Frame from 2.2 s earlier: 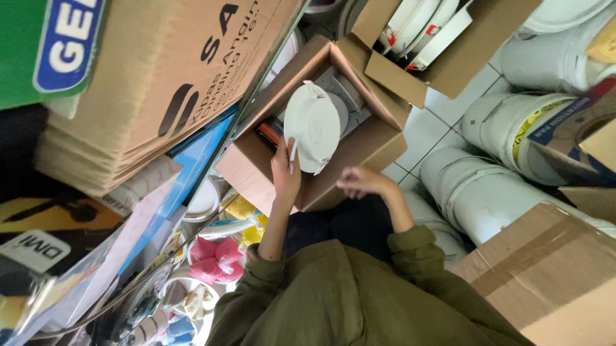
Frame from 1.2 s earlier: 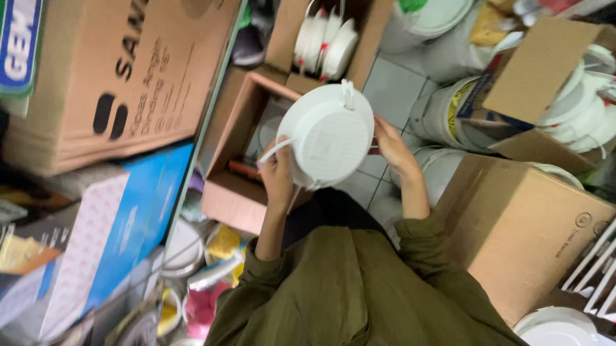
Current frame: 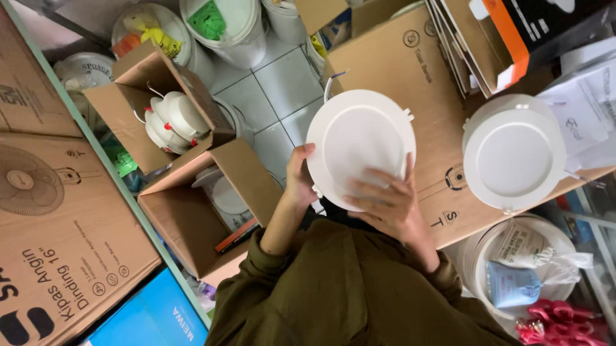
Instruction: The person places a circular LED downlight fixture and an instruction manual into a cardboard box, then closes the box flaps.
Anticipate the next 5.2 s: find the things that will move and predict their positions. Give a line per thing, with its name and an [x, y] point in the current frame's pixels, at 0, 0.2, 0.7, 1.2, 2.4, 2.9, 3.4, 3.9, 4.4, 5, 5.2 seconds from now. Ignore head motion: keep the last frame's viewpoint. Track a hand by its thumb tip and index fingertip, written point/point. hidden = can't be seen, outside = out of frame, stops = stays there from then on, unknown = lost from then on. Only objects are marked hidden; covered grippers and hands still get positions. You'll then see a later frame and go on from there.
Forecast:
round white LED downlight: [361, 149] [395, 148] [424, 136] [422, 129] [540, 150] [544, 148] [562, 138] stops
black and orange downlight box: [553, 27] [553, 27] [553, 27] [553, 27] outside [402, 30] [403, 140] [424, 108] [385, 155] [416, 134] [408, 138]
left hand: [308, 147]/[337, 140] [344, 138]/[363, 134] [394, 123]/[395, 118] [396, 109]/[395, 102] outside [386, 79]/[403, 61] [338, 141]/[348, 136] [297, 120]/[297, 114] [405, 105]/[427, 98] [359, 127]/[318, 77] [364, 125]/[325, 79]
right hand: [349, 210]/[346, 196] [450, 168]/[476, 133] [449, 150]/[475, 124] [442, 153]/[474, 127] [584, 177]/[588, 164] [567, 162]/[596, 156] [518, 150]/[563, 104] [533, 136]/[553, 119] [474, 150]/[487, 116] [490, 164]/[526, 125] [486, 170]/[499, 143]

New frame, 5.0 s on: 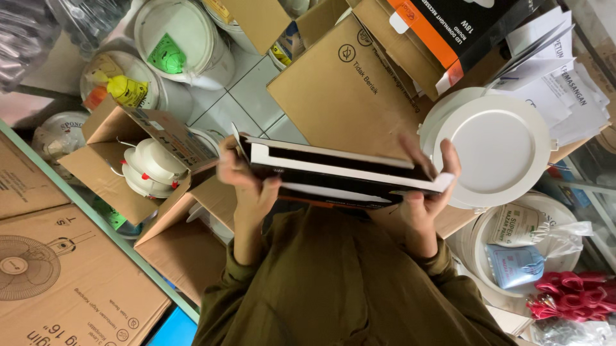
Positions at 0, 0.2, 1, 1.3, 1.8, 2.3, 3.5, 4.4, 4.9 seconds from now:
black and orange downlight box: [339, 176] [339, 175] [355, 193] [362, 200] [349, 210] [348, 201] [307, 192] [308, 190] [299, 187]
left hand: [284, 179]/[230, 143] [294, 171]/[238, 141] [307, 219]/[263, 163] [308, 228]/[269, 190] [294, 244]/[258, 214] [287, 246]/[257, 212] [210, 209]/[202, 189] [254, 199]/[234, 195] [253, 224]/[213, 224]
right hand: [412, 198]/[447, 143] [421, 194]/[434, 156] [419, 223]/[436, 209] [423, 223]/[432, 191] [439, 203]/[429, 197] [427, 160]/[433, 146] [366, 205]/[382, 166] [360, 187]/[385, 147] [363, 199]/[368, 160]

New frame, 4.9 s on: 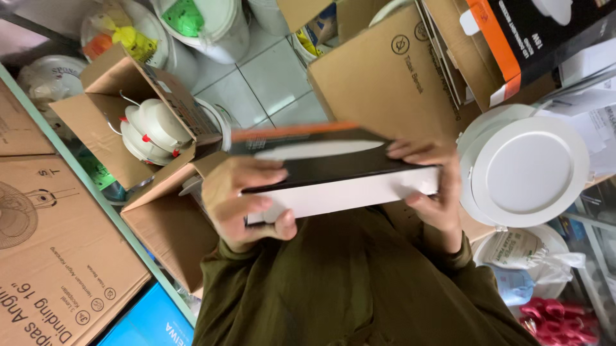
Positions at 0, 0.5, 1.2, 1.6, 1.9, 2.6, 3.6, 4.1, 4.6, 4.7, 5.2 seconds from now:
black and orange downlight box: [339, 175] [363, 112] [373, 112] [376, 111] [364, 84] [372, 176] [360, 170] [363, 175] [372, 158] [383, 156] [379, 177]
left hand: [295, 205]/[261, 197] [322, 129]/[296, 118] [318, 141]/[296, 123] [318, 159]/[304, 126] [312, 177]/[305, 171] [293, 145]/[289, 120] [286, 173]/[331, 131] [337, 160]/[354, 147] [271, 158]/[316, 133] [289, 198]/[316, 129] [311, 183]/[308, 160]
right hand: [409, 198]/[418, 160] [416, 149]/[445, 138] [428, 149]/[452, 137] [424, 169]/[460, 132] [451, 156]/[445, 102] [435, 156]/[432, 138] [395, 185]/[496, 138] [409, 177]/[434, 164] [407, 167]/[443, 143] [409, 158]/[443, 134] [427, 163]/[445, 149]

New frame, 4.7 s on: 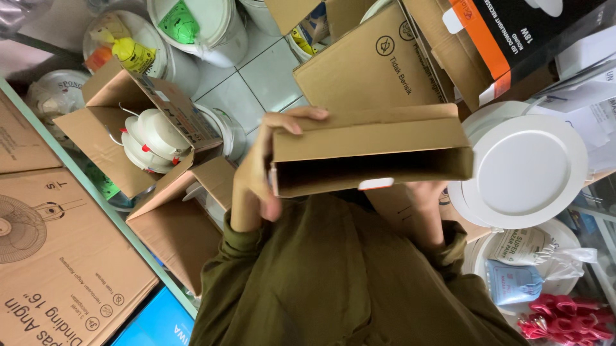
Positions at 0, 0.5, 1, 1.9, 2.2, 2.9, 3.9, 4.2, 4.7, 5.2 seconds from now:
round white LED downlight: [525, 171] [525, 171] [525, 171] [525, 171] [525, 171] [525, 171] [554, 148] [503, 110] [416, 123] [414, 128]
black and orange downlight box: [370, 156] [367, 177] [363, 165] [360, 144] [358, 148] [329, 182] [334, 167] [329, 168] [313, 162] [316, 162]
left hand: [271, 203]/[298, 133] [297, 187]/[294, 163] [301, 172]/[282, 144] [262, 135]/[286, 125] [285, 172]/[287, 124] [239, 186]/[255, 135] [256, 156]/[250, 121] [247, 163]/[242, 123] [246, 156]/[242, 130] [247, 151]/[254, 124]
right hand: [399, 156]/[433, 130] [418, 161]/[435, 146] [445, 196]/[433, 126] [456, 148]/[437, 139] [457, 158]/[437, 139] [468, 180]/[447, 151] [453, 195]/[430, 192] [449, 179]/[427, 176] [452, 163]/[445, 188] [446, 160]/[448, 147]

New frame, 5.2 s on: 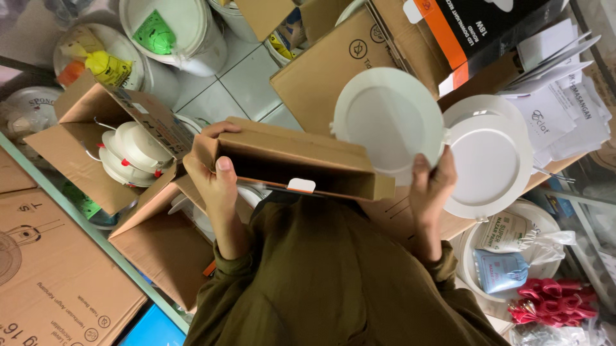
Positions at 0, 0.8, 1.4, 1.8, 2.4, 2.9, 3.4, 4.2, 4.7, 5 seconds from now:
round white LED downlight: [389, 126] [437, 116] [377, 167] [335, 165] [314, 184] [292, 197] [413, 145] [426, 128] [423, 128] [400, 128]
black and orange downlight box: [294, 165] [310, 171] [296, 168] [296, 168] [307, 171] [305, 178] [378, 165] [382, 151] [383, 151] [366, 144]
folded white instruction manual: hidden hidden hidden hidden hidden hidden [568, 41] [593, 46] outside [609, 91]
left hand: [222, 159]/[231, 133] [283, 116]/[274, 102] [289, 107]/[258, 109] [303, 131]/[287, 105] [304, 218]/[272, 142] [228, 234]/[244, 154] [298, 142]/[317, 113] [297, 103]/[321, 101] [292, 102]/[318, 99] [271, 101]/[300, 95]
right hand: [424, 155]/[426, 142] [470, 170]/[476, 152] [423, 195]/[428, 181] [368, 180]/[383, 175] [358, 191]/[363, 184] [360, 213]/[363, 210] [487, 159]/[480, 160] [593, 94]/[593, 88] [609, 110]/[605, 118] [615, 145]/[612, 147]

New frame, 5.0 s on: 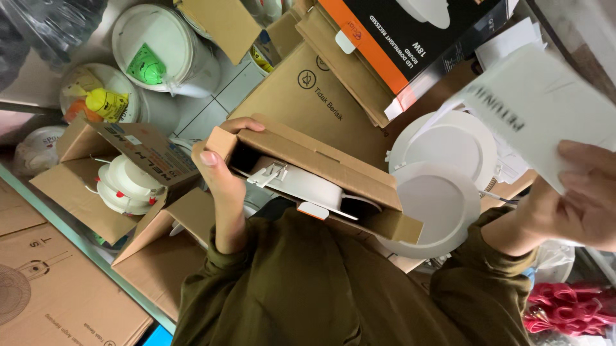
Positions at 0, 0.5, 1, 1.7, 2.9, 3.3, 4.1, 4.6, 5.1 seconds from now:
round white LED downlight: [304, 188] [285, 185] [247, 194] [272, 190] [265, 192] [251, 198] [281, 197] [285, 196] [288, 192]
black and orange downlight box: [313, 181] [294, 177] [259, 170] [285, 181] [284, 182] [276, 189] [305, 205] [310, 205] [312, 201]
folded white instruction manual: [544, 115] [456, 138] [295, 208] [368, 185] [309, 181] [250, 208] [307, 187] [312, 188] [287, 199]
left hand: [203, 157]/[249, 136] [188, 161]/[239, 131] [191, 185]/[237, 142] [178, 176]/[227, 138] [240, 180]/[230, 145] [252, 192]/[235, 153] [248, 179]/[253, 149] [251, 177]/[255, 150] [256, 177]/[252, 151]
right hand: [568, 162]/[565, 164] [568, 195]/[573, 184] [342, 229]/[334, 215] [435, 199]/[441, 180] [349, 185]/[338, 152] [294, 200]/[279, 176] [337, 175]/[308, 142] [327, 181]/[334, 158] [326, 196]/[298, 171]

